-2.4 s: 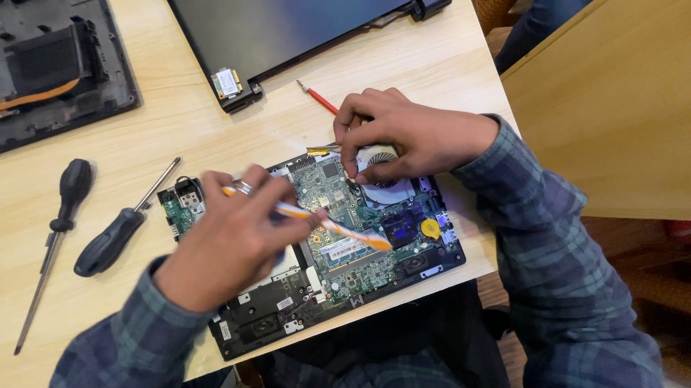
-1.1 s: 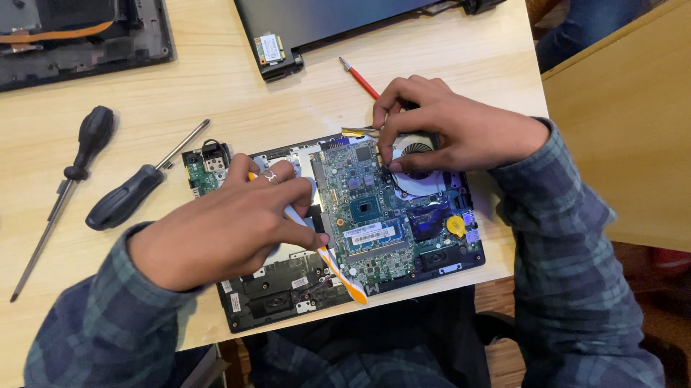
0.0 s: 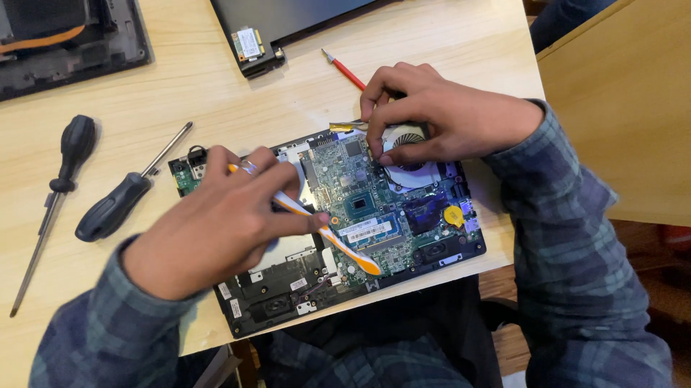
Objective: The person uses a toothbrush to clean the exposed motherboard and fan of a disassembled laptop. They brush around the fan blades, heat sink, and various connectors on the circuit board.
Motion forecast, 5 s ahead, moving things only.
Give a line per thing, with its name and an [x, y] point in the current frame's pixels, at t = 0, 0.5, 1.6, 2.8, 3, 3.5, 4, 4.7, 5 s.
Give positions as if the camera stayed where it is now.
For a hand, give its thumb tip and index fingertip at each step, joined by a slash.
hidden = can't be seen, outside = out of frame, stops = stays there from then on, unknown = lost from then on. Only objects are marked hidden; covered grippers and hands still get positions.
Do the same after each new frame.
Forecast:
orange and white toothbrush: [310, 219] [302, 200] [348, 210] [328, 188] [334, 194] [350, 202] [364, 205] [393, 218] [394, 219]
black cable with gold connector: [345, 127] [351, 129] [358, 132] [358, 132] [355, 132] [356, 133] [354, 135] stops
left hand: [274, 215]/[327, 220] [251, 213]/[323, 199] [327, 207]/[367, 214] [291, 196]/[352, 183] [310, 200]/[353, 193] [304, 217]/[369, 196] [337, 222]/[390, 193] [369, 230]/[414, 215] [370, 231]/[416, 215]
right hand: [383, 166]/[376, 159] [387, 166]/[380, 162] [393, 169]/[389, 165] [393, 168]/[387, 164] [390, 168]/[386, 164] [390, 167]/[385, 165] [389, 168]/[384, 168] stops

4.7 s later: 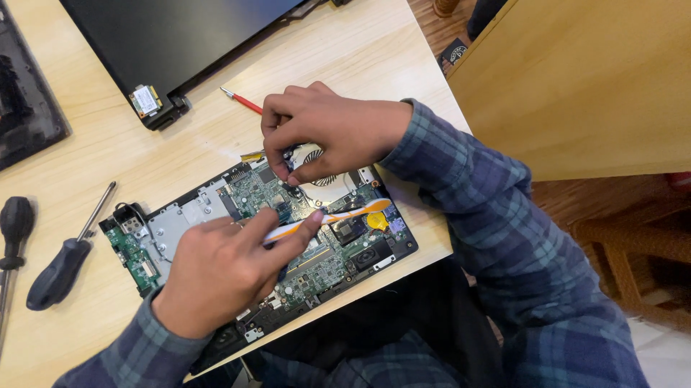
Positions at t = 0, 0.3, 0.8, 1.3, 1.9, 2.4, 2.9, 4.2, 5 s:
orange and white toothbrush: [302, 224] [305, 225] [309, 254] [263, 250] [247, 268] [230, 256] [161, 218] [152, 227] [154, 226]
black cable with gold connector: [254, 157] [253, 156] [253, 157] [251, 154] [241, 150] [228, 150] [218, 147] hidden hidden
left hand: [283, 240]/[320, 218] [287, 240]/[324, 218] [271, 279]/[325, 246] [236, 265]/[277, 244] [204, 270]/[256, 265] [186, 256]/[240, 251] [115, 229]/[163, 220] [118, 230]/[157, 221] [120, 224]/[160, 222]
right hand: [297, 179]/[287, 180] [300, 178]/[289, 181] [297, 179]/[288, 180] [295, 180]/[286, 178] [284, 178]/[276, 178] [274, 177]/[266, 173] [265, 175]/[259, 172] [225, 261]/[223, 228] [234, 255]/[224, 225]

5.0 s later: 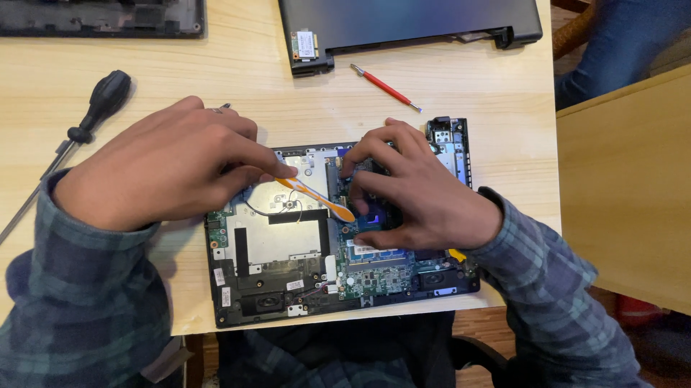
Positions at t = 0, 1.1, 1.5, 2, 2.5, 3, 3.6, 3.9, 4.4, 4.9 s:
orange and white toothbrush: [288, 181] [287, 181] [286, 182] [288, 183] [299, 180] [319, 208] [316, 182] [305, 168] [331, 181] [317, 170]
left hand: [267, 167]/[289, 179] [266, 169]/[293, 175] [266, 170]/[291, 175] [259, 173]/[291, 179] [270, 181]/[303, 174] [292, 204]/[324, 208] [279, 181]/[324, 179] [269, 169]/[314, 162] [290, 183]/[338, 179] [280, 177]/[320, 164]
right hand: [354, 241]/[367, 211] [353, 239]/[372, 210] [349, 243]/[369, 208] [362, 217]/[363, 197] [380, 219]/[368, 195] [387, 224]/[378, 202] [393, 221]/[374, 200] [413, 201]/[378, 200] [413, 197]/[378, 185] [429, 189]/[380, 172]

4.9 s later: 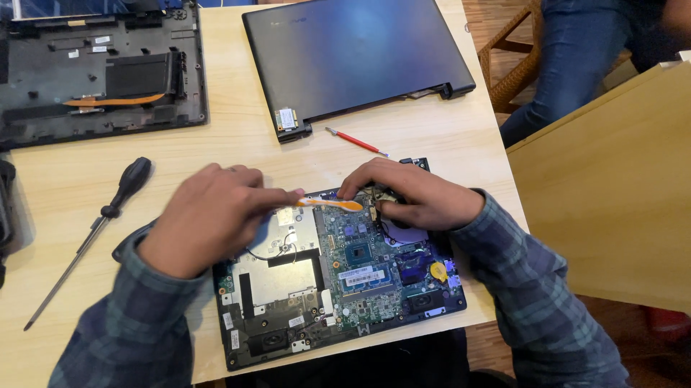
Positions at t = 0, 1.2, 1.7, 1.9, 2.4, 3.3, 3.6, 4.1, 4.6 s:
orange and white toothbrush: [299, 202] [302, 207] [282, 195] [305, 196] [284, 201] [269, 206] [275, 224] [299, 249] [286, 236]
left hand: [269, 209]/[301, 197] [271, 214]/[304, 203] [251, 199]/[280, 189] [279, 199]/[306, 189] [257, 211]/[281, 200] [245, 210]/[266, 204] [249, 227]/[274, 222] [273, 244]/[300, 245] [251, 231]/[284, 232]

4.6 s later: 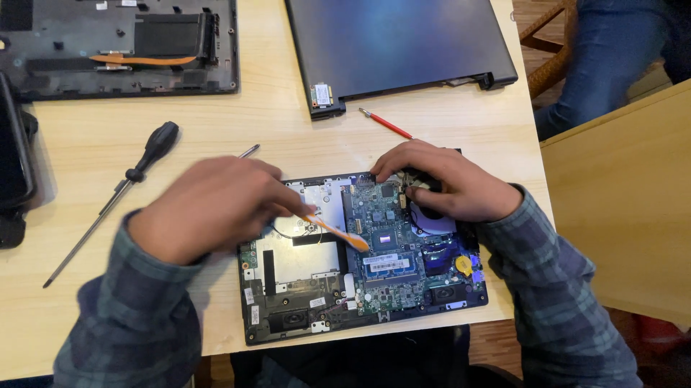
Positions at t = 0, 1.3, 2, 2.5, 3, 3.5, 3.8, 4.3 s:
orange and white toothbrush: [311, 218] [351, 216] [369, 235] [347, 220] [340, 214] [362, 233] [335, 204] [342, 192]
left hand: [276, 209]/[309, 214] [320, 217]/[354, 211] [350, 230]/[373, 232] [329, 227]/[350, 219] [321, 215]/[338, 213] [345, 234]/[364, 231] [310, 202]/[335, 198] [324, 175]/[327, 172]

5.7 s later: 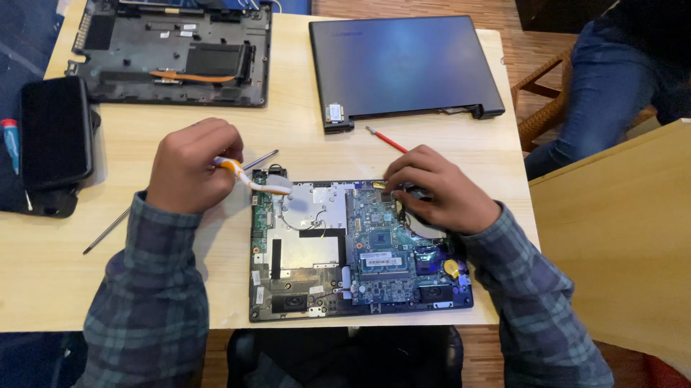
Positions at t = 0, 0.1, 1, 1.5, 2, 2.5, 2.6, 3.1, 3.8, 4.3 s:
orange and white toothbrush: [233, 168] [236, 169] [241, 170] [242, 176] [245, 180] [247, 179] [247, 180] [265, 193] [285, 211] [379, 213]
black cable with gold connector: [379, 185] [380, 187] [381, 186] [385, 187] [386, 178] [386, 185] [386, 184] [392, 181] [392, 182] [403, 183]
left hand: [219, 161]/[234, 162] [221, 164]/[237, 163] [221, 165]/[240, 160] [218, 174]/[235, 167] [222, 174]/[238, 168] [220, 173]/[239, 167] [225, 171]/[242, 169] [244, 177]/[260, 172] [270, 193]/[295, 185] [367, 192]/[405, 191]
right hand: [393, 194]/[389, 190] [396, 197]/[395, 190] [393, 192]/[392, 183] [398, 186]/[387, 180] [391, 179]/[392, 177] [424, 193]/[418, 191] [415, 194]/[407, 189] [416, 190]/[418, 187] [416, 191]/[419, 187] [423, 190]/[427, 188]

